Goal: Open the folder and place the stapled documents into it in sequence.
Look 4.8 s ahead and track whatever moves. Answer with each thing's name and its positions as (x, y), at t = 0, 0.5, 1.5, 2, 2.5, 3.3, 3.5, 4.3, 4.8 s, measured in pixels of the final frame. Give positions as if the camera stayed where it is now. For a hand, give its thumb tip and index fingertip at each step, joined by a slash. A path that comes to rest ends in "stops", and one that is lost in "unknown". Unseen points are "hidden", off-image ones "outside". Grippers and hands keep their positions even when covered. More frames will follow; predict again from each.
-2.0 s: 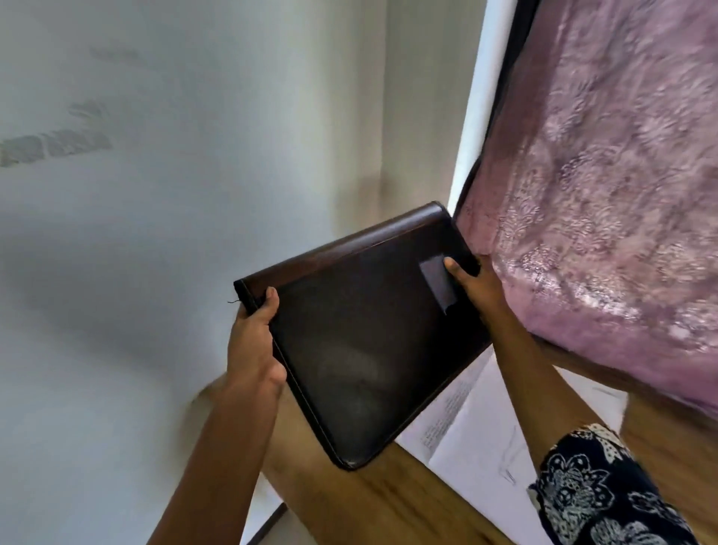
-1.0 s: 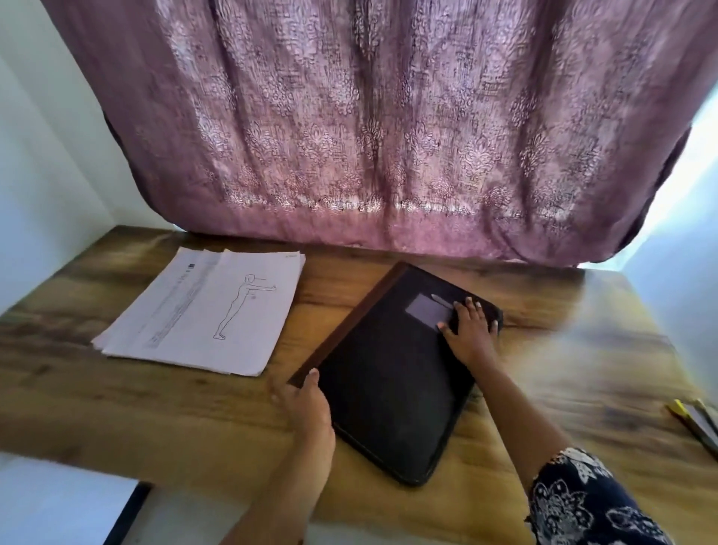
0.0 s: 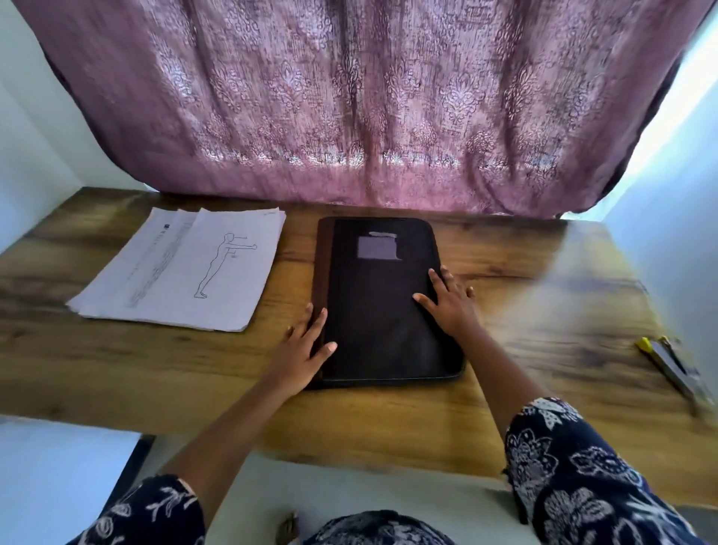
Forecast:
black zip folder with brown spine: (384, 299) (390, 322) (385, 316) (382, 323) (386, 314) (393, 323) (391, 319) (385, 323) (383, 322)
left hand: (335, 344)/(324, 309) (329, 371)/(323, 336) (346, 380)/(340, 380) (337, 390)/(321, 391) (408, 398)/(429, 374) (419, 308)/(400, 273) (421, 305)/(399, 271) (414, 301)/(397, 275) (404, 286)/(386, 268)
right hand: (418, 292)/(435, 270) (362, 412)/(362, 412) (345, 396)/(338, 401) (425, 406)/(431, 404) (455, 403)/(459, 404) (466, 355)/(468, 354) (455, 317)/(458, 317) (441, 245)/(439, 235) (432, 237)/(425, 234)

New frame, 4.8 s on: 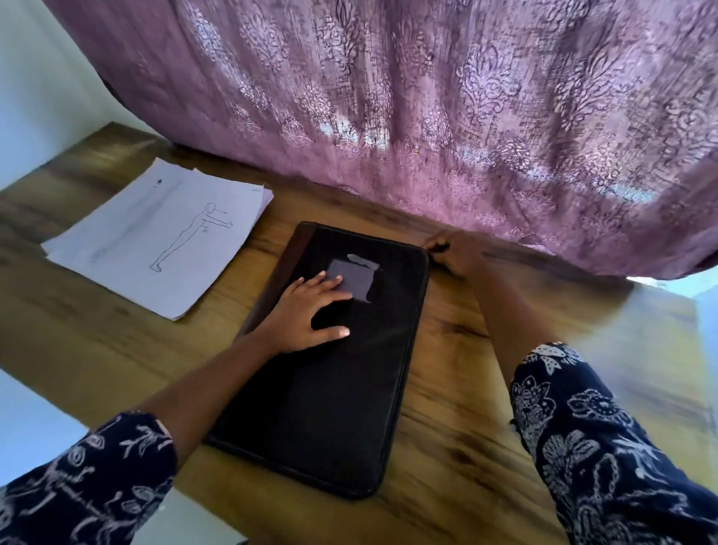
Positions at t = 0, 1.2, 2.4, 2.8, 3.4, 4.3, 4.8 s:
black zip folder with brown spine: (328, 354) (315, 350) (403, 403) (374, 440) (184, 388) (252, 358) (242, 336)
left hand: (348, 326)/(350, 290) (327, 276)/(311, 239) (357, 345)/(356, 311) (383, 387)/(398, 320) (148, 273)/(172, 226) (155, 328)/(180, 286) (120, 242)/(129, 233)
right hand: (432, 259)/(426, 252) (364, 233)/(358, 235) (483, 407)/(503, 429) (448, 340)/(418, 326) (161, 292)/(209, 250) (201, 333)/(256, 301) (191, 263)/(213, 249)

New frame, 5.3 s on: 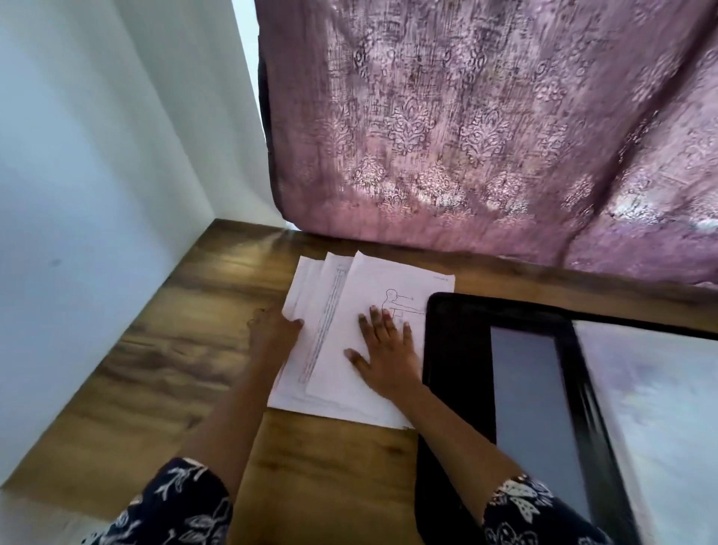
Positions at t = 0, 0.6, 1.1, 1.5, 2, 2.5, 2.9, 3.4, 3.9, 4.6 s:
stack of papers with figure drawing: (353, 340) (306, 337) (294, 335) (297, 336) (297, 328) stops
stapled printed text document: (294, 326) (228, 329) (212, 322) (191, 293) (182, 224) (443, 332) (688, 442) outside outside outside
left hand: (298, 319)/(278, 310) (228, 313)/(221, 320) (214, 304)/(213, 314) (159, 264)/(156, 269) (89, 203)/(93, 201) (389, 305)/(401, 314) (639, 422)/(652, 411) outside (639, 362)/(592, 331) (609, 350)/(601, 338)
right hand: (351, 349)/(363, 311) (280, 349)/(299, 328) (272, 347)/(284, 314) (273, 348)/(285, 311) (253, 259)/(258, 242) (484, 356)/(498, 304) outside/(716, 426) outside outside outside

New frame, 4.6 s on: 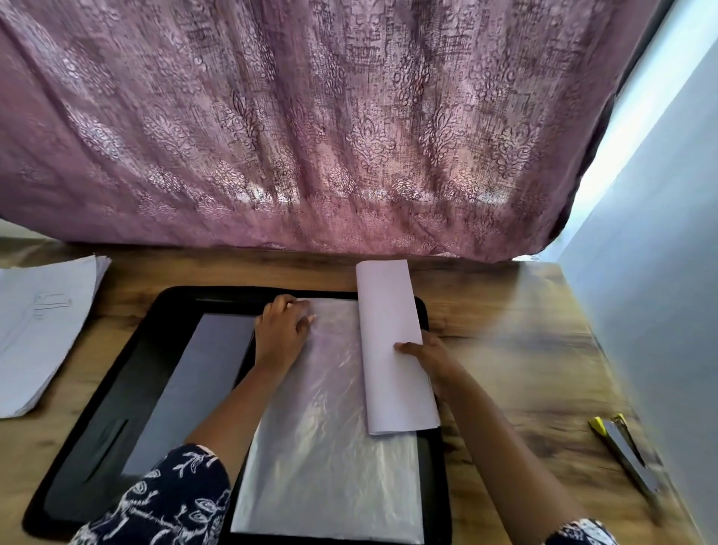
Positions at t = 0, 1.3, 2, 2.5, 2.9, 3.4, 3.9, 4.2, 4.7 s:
stapled printed text document: (395, 347) (373, 343) (335, 344) (360, 289) (324, 224) (293, 212) (297, 257) (320, 298) (306, 295)
left hand: (306, 321)/(305, 311) (296, 322)/(297, 317) (258, 318)/(258, 317) (261, 313)/(263, 312) (268, 324)/(267, 321) (262, 326)/(266, 320) (252, 307)/(258, 311) (271, 305)/(273, 300) (282, 295)/(286, 276)
right hand: (395, 348)/(393, 335) (374, 340)/(371, 327) (333, 342)/(337, 328) (362, 297)/(367, 285) (334, 255)/(338, 232) (297, 238)/(305, 222) (298, 272)/(305, 259) (312, 287)/(328, 268) (333, 293)/(344, 284)

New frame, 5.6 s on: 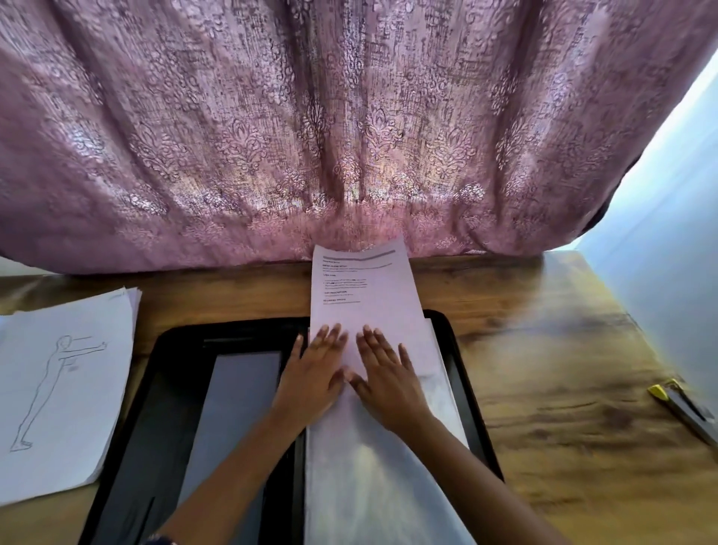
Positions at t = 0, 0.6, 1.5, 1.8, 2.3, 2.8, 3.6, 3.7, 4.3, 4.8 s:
stapled printed text document: (367, 311) (369, 314) (365, 317) (369, 330) (376, 395) (386, 444) (404, 461) (404, 465) (398, 438) (399, 447)
left hand: (344, 366)/(343, 337) (348, 374)/(330, 364) (319, 335)/(301, 315) (317, 335)/(299, 316) (317, 332)/(300, 311) (307, 328)/(297, 308) (310, 504)/(313, 460) (314, 504)/(314, 461) (310, 383)/(306, 357) (307, 384)/(304, 358)
right hand: (352, 370)/(363, 327) (385, 364)/(413, 336) (349, 266)/(349, 253) (344, 256)/(346, 252) (352, 300)/(350, 289) (366, 313)/(362, 313) outside/(352, 470) (393, 535)/(397, 460) (360, 336)/(355, 317) (372, 327)/(362, 328)

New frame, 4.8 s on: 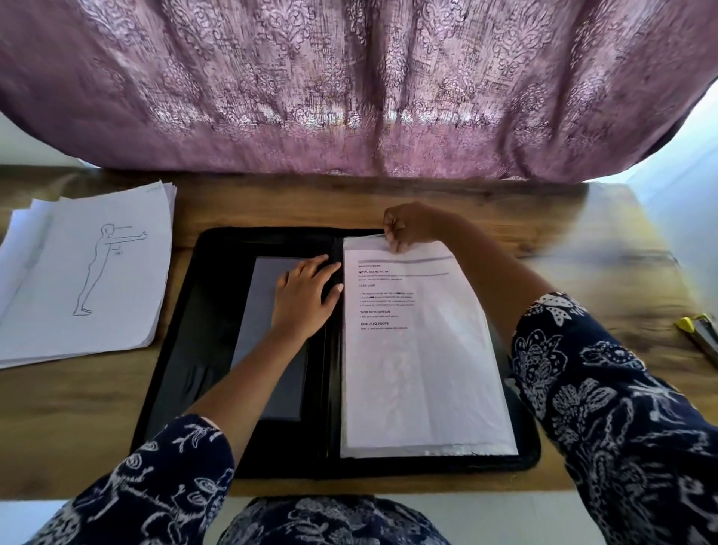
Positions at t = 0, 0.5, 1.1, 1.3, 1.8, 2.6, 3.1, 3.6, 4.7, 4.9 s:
black zip folder with brown spine: (335, 348) (335, 348) (335, 348) (335, 348) (335, 348) (335, 348) (338, 356) (353, 353) (346, 345) (348, 344)
stapled printed text document: (420, 348) (415, 352) (422, 355) (433, 359) (416, 348) (425, 357) (422, 381) (307, 346) (258, 361) (260, 360)
left hand: (337, 286)/(334, 263) (336, 284)/(334, 264) (352, 363)/(347, 326) (357, 368)/(353, 329) (351, 305)/(346, 276) (365, 337)/(359, 313) (417, 327)/(425, 334) (277, 327)/(286, 331) (271, 355)/(252, 309) (270, 351)/(249, 308)
right hand: (403, 239)/(393, 239) (401, 241)/(396, 243) (445, 346)/(460, 313) (385, 421)/(399, 366) (402, 283)/(412, 251) (492, 366)/(499, 379) (478, 380)/(450, 369) (447, 371)/(448, 378) (329, 328)/(345, 295) (375, 305)/(396, 278)

